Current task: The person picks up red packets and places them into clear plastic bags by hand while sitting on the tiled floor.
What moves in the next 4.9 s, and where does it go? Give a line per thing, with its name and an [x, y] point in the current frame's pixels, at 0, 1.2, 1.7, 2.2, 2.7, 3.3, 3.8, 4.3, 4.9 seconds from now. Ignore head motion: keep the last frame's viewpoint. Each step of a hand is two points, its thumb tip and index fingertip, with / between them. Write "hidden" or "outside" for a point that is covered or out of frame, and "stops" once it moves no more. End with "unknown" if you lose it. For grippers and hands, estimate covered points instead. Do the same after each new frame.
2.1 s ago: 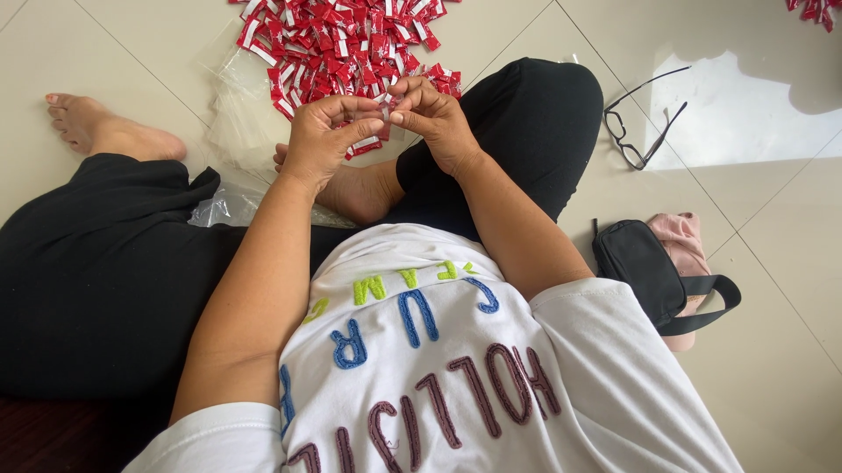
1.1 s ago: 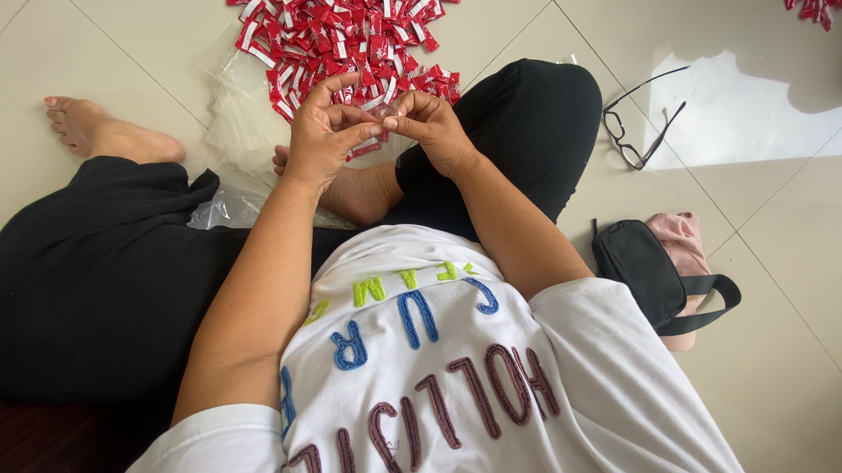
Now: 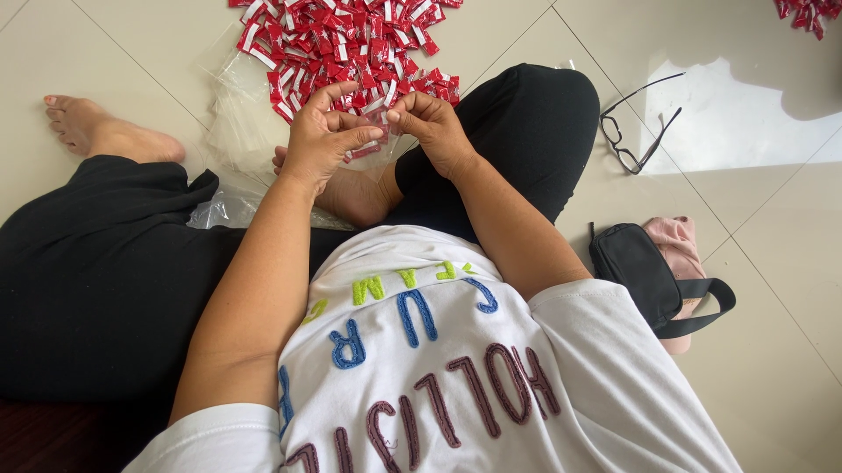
small clear plastic bag: [376, 134] [372, 125] [368, 125] [362, 122] [372, 124] [376, 126] [377, 127] [377, 133] [369, 128]
left hand: [375, 134]/[356, 85] [356, 121]/[337, 87] [363, 125]/[337, 77] [349, 109]/[336, 79] [372, 128]/[354, 80] [367, 131]/[357, 85] [378, 131]/[367, 109] [380, 136]/[376, 116] [372, 125]/[357, 106]
right hand: [393, 114]/[393, 117] [391, 108]/[398, 97] [386, 114]/[386, 110] [380, 130]/[379, 109] [387, 124]/[383, 122] [389, 125]/[392, 124] [388, 114]/[386, 102] [388, 121]/[394, 110] [378, 126]/[381, 119]

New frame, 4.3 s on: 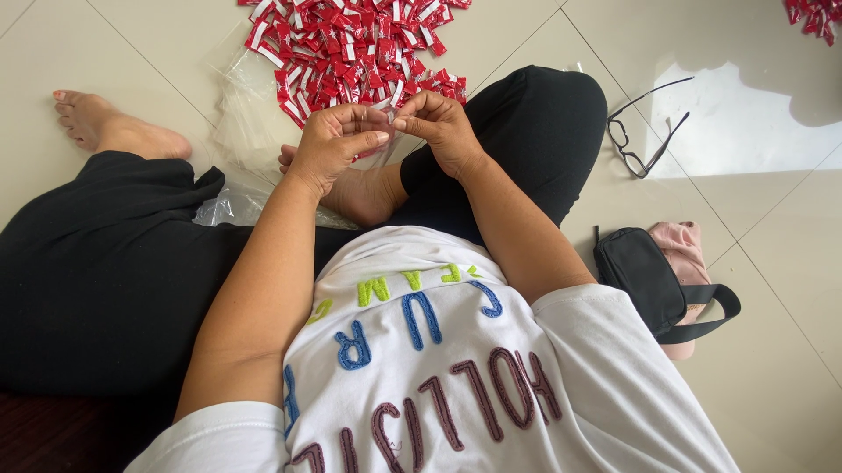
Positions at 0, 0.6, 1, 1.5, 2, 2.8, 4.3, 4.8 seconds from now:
small clear plastic bag: [383, 133] [375, 128] [377, 135] [370, 128] [370, 123] [376, 121] [365, 135] [371, 142]
left hand: [386, 135]/[382, 116] [378, 125]/[364, 105] [376, 138]/[375, 118] [369, 123]/[357, 116] [359, 116]/[343, 109] [378, 122]/[368, 101] [388, 164]/[357, 91] [383, 168]/[372, 141]
right hand: [394, 120]/[400, 110] [384, 126]/[387, 118] [387, 126]/[389, 102] [388, 124]/[389, 98] [394, 112]/[400, 105] [390, 120]/[395, 104] [388, 137]/[395, 113] [386, 134]/[393, 126]

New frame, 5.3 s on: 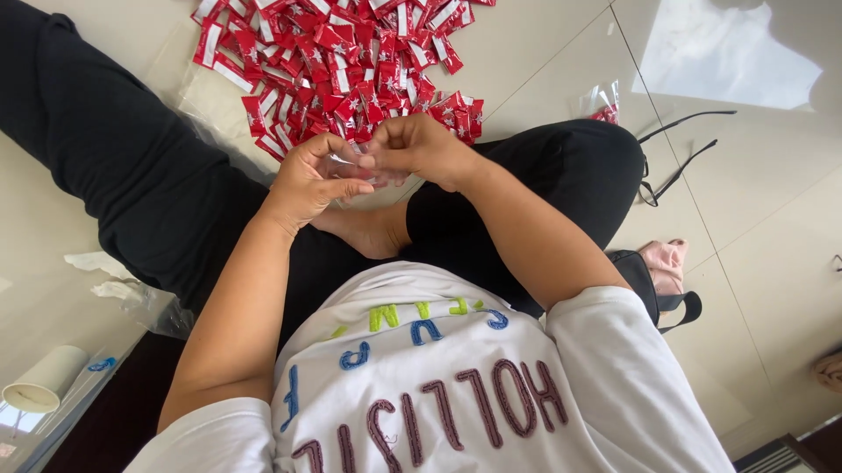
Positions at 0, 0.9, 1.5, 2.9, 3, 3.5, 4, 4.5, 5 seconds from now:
small clear plastic bag: [358, 168] [341, 142] [313, 125] [341, 135] [345, 137] [383, 154] [349, 133] [343, 135] [348, 128]
red packet with white stripe: hidden hidden [392, 58] [358, 128] [360, 129] [356, 145] [328, 126] stops
left hand: [371, 190]/[353, 161] [316, 105]/[306, 118] [270, 101]/[282, 115] [347, 146]/[343, 135] [348, 149]/[344, 138] [373, 170]/[375, 150] [315, 132]/[335, 140] [314, 123]/[338, 131] [319, 124]/[346, 120]
right hand: [373, 161]/[372, 156] [355, 135]/[355, 115] [393, 71]/[399, 52] [375, 136]/[383, 117] [371, 141]/[391, 109] [370, 156]/[374, 139] [392, 88]/[382, 69] [349, 85]/[345, 72] [430, 107]/[429, 88]

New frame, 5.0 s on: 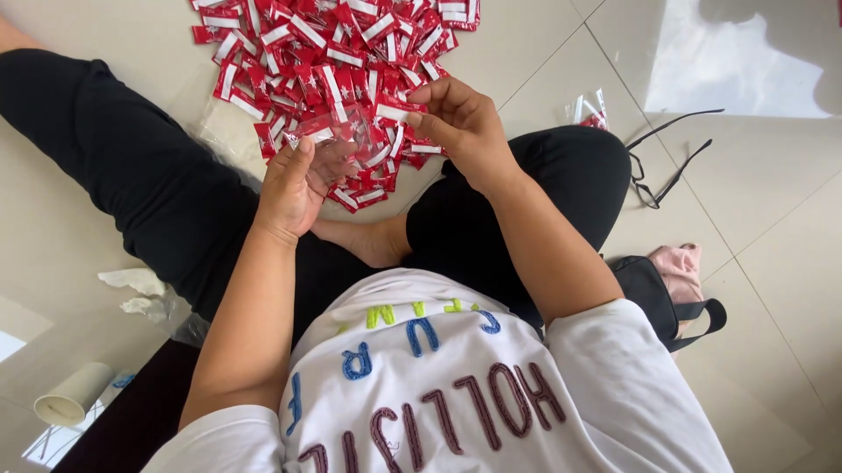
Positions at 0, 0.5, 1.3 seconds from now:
small clear plastic bag: [334, 139] [339, 135] [369, 154]
red packet with white stripe: [313, 133] [316, 130] [341, 142]
red packet with white stripe: [399, 112] [396, 130] [350, 138]
left hand: [304, 138]/[333, 131] [310, 139]/[337, 132] [344, 149]/[367, 143]
right hand: [411, 116]/[410, 98] [408, 136]/[410, 121] [371, 153]/[376, 135]

